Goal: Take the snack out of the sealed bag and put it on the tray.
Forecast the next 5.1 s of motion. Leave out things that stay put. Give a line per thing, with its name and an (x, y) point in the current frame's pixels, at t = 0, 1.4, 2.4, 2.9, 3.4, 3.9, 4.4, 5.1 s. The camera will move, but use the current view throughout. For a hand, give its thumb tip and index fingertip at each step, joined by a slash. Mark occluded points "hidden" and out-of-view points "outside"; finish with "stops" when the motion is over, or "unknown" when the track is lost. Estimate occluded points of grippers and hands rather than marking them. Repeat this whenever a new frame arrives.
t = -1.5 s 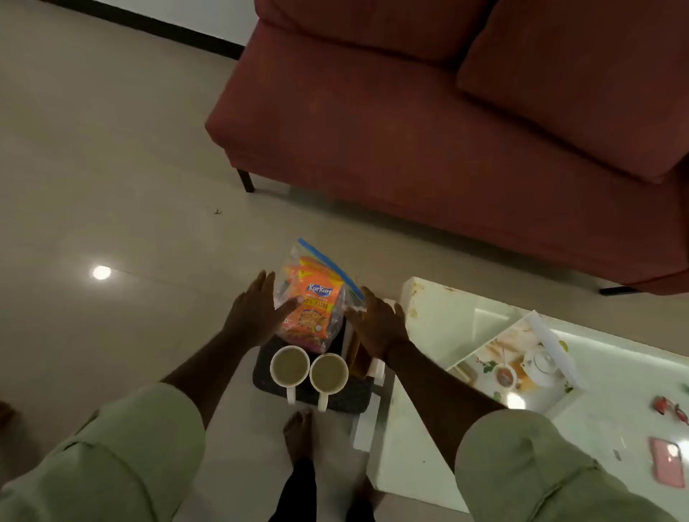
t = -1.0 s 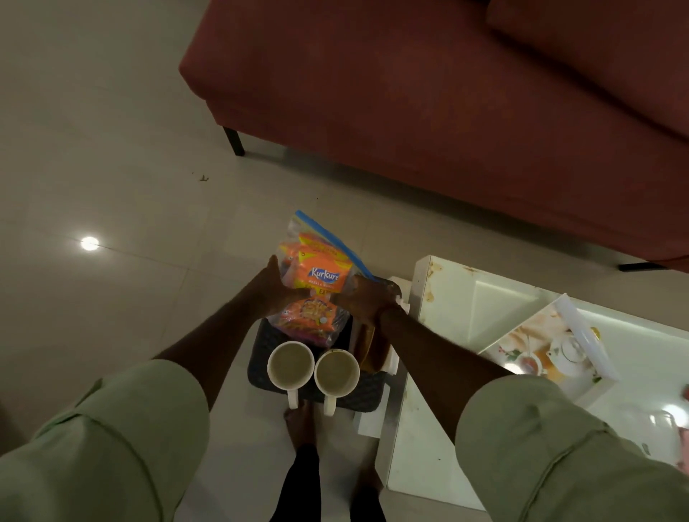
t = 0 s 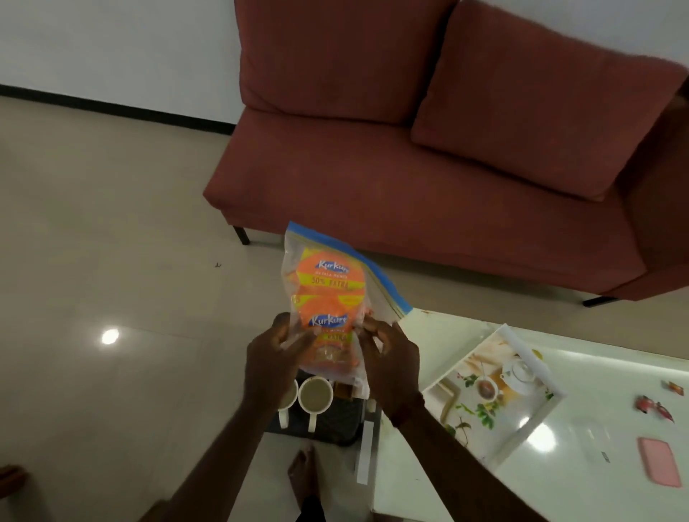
clear zip bag with blue seal: (334, 301) outside outside outside outside (651, 517) (586, 479) (541, 449)
orange Kurkure snack packet: (328, 329) outside outside outside outside (585, 486) (676, 516) (539, 390)
orange Kurkure snack packet: (328, 274) outside hidden hidden hidden hidden (660, 493) (515, 386)
pink snack packet: hidden outside outside outside hidden hidden hidden (547, 455)
left hand: (316, 327)/(308, 332) outside outside (649, 496)/(669, 511) (686, 498)/(680, 507) outside (577, 504)/outside (542, 483)/(533, 492)
right hand: (359, 331)/(357, 327) outside outside outside outside (589, 485)/(601, 493) (655, 510)/(650, 471) (537, 389)/(528, 380)

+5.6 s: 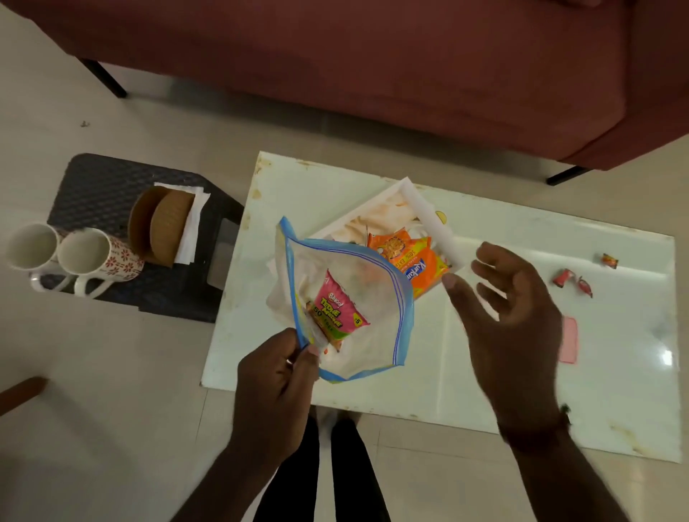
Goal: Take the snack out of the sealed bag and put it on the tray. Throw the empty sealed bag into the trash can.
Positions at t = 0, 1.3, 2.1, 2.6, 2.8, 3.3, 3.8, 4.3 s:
clear zip bag with blue seal: (344, 303) (371, 357) (340, 336) (342, 368) (347, 365) (399, 355) outside outside
orange Kurkure snack packet: hidden hidden (489, 272) (350, 264) (355, 263) (337, 250) stops
pink snack packet: (335, 311) hidden (416, 218) (371, 258) (370, 256) stops
left hand: (311, 344)/(311, 364) (339, 376)/(336, 370) (294, 366)/(298, 374) (300, 406)/(307, 407) (306, 402)/(315, 402) (347, 401)/(350, 394) outside unknown
right hand: (450, 276)/(476, 249) (343, 334)/(343, 327) (566, 266)/(526, 263) (372, 266)/(374, 264) (378, 265)/(382, 265) (509, 446)/(501, 328) outside/(670, 521) outside

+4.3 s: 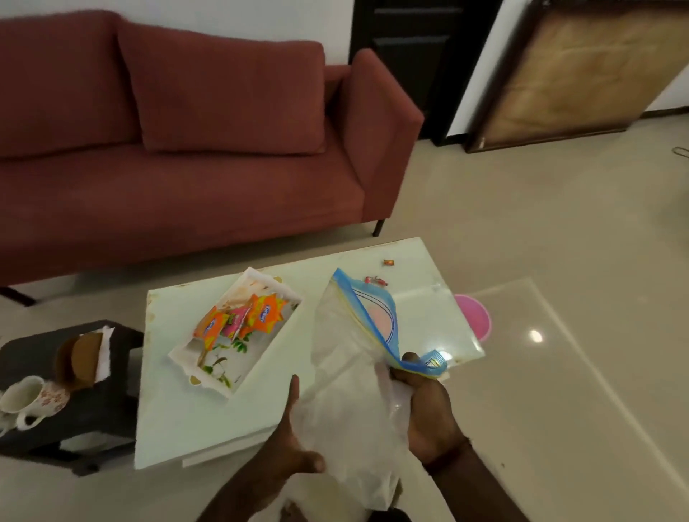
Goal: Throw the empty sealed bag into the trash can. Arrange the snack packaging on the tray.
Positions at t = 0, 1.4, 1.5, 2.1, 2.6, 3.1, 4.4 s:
clear zip bag with blue seal: (361, 387) (596, 298) (586, 296) hidden hidden (481, 290) hidden
left hand: (332, 484)/(303, 377) (567, 279)/(570, 290) (582, 283)/(571, 281) unknown
right hand: (390, 367)/(400, 367) (594, 297)/(582, 274) (580, 295)/(573, 279) unknown

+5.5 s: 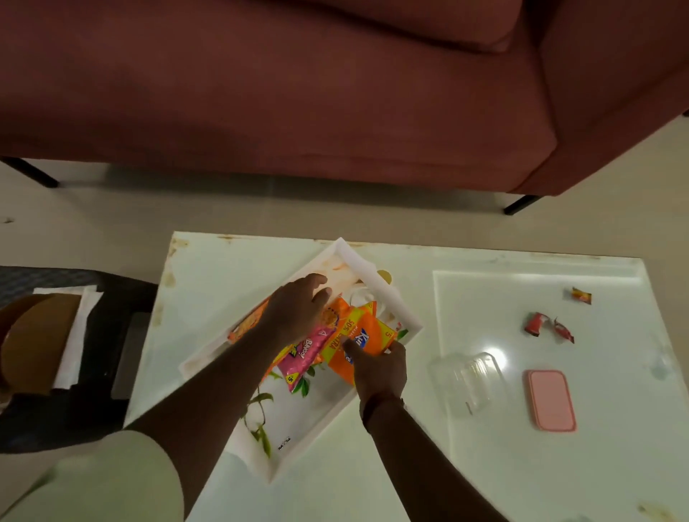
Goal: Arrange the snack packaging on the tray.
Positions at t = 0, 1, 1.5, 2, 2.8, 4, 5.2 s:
orange Kurkure snack packet: (358, 339) (437, 330) (411, 306) (389, 305) (399, 295) stops
orange Kurkure snack packet: (334, 315) (363, 335) (350, 264) (359, 258) (362, 252) stops
orange Kurkure snack packet: (252, 325) (252, 325) (252, 325) (252, 325) (266, 349) (348, 276) (340, 281)
pink snack packet: (303, 352) (303, 352) (303, 352) (303, 352) (316, 341) (376, 334) (382, 324)
left hand: (327, 287)/(324, 279) (361, 357)/(373, 290) (372, 274)/(333, 221) (377, 268)/(348, 218) (240, 371)/(291, 311) (361, 299)/(323, 255) (358, 331)/(329, 294)
right hand: (343, 337)/(371, 335) (442, 328)/(439, 326) (424, 295)/(416, 293) (394, 292)/(399, 291) (301, 365)/(334, 347) (388, 340)/(388, 324) (348, 389)/(346, 350)

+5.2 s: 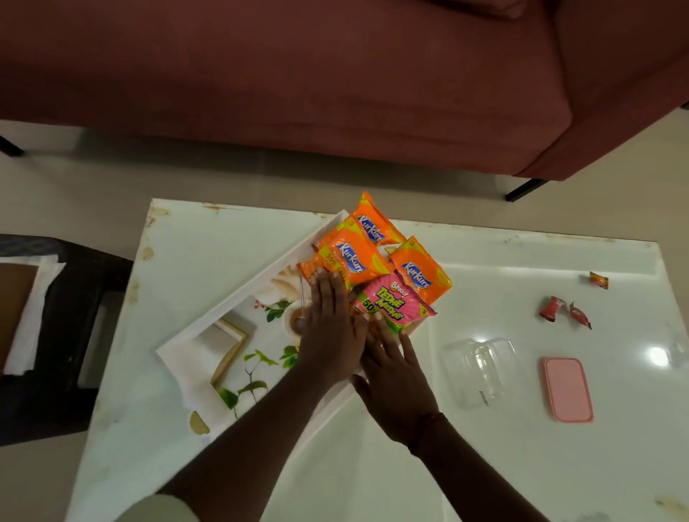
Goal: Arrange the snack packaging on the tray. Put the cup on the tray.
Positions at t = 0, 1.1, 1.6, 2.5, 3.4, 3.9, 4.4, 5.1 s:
white mug with red flowers: hidden outside outside outside (103, 339) (281, 305) (300, 294) (295, 294)
white mug with red flowers: hidden outside outside outside (204, 378) (332, 357) (336, 349) (339, 349)
left hand: (365, 313)/(333, 272) outside outside outside (121, 406)/(111, 278) (275, 343)/(280, 264) (298, 328)/(306, 260) (298, 330)/(290, 246)
right hand: (352, 377)/(351, 333) outside outside outside (167, 427)/(227, 331) (303, 389)/(353, 328) (308, 372)/(357, 324) (303, 374)/(357, 317)

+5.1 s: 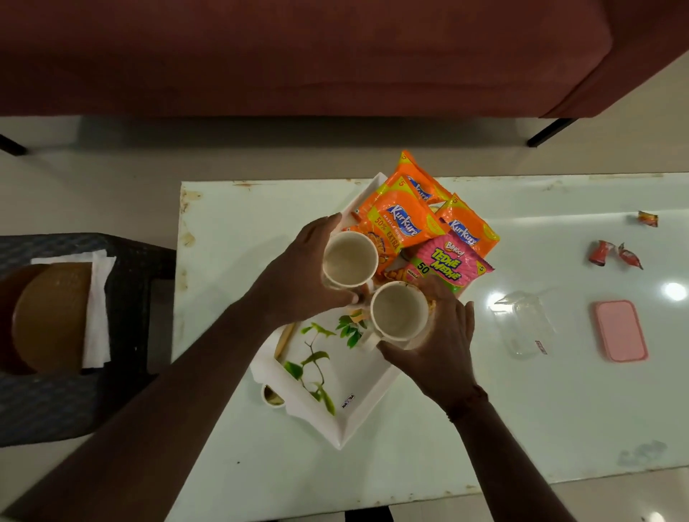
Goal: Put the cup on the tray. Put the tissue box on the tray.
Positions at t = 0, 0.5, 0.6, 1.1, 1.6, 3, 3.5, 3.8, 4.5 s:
wooden tissue holder: (45, 317) (45, 317) (45, 317) (45, 317) (34, 313) (254, 357) (314, 361) (317, 362) (287, 354)
white paper tissues: (98, 308) (98, 308) (98, 308) (98, 308) (93, 294) (330, 408) (395, 458) (402, 470) (333, 366)
left hand: (363, 299)/(341, 214) (229, 374)/(197, 306) (175, 394)/(136, 330) (32, 380)/outside (26, 337)/(4, 327) (238, 392)/(227, 343) (286, 367)/(315, 333) (285, 365)/(320, 337) (251, 408)/(244, 348)
right hand: (373, 340)/(418, 280) (290, 389)/(343, 308) (242, 400)/(293, 312) (37, 322)/(57, 281) (68, 316)/(84, 309) (333, 414)/(334, 399) (400, 475)/(394, 469) (407, 487)/(402, 480) (332, 387)/(333, 377)

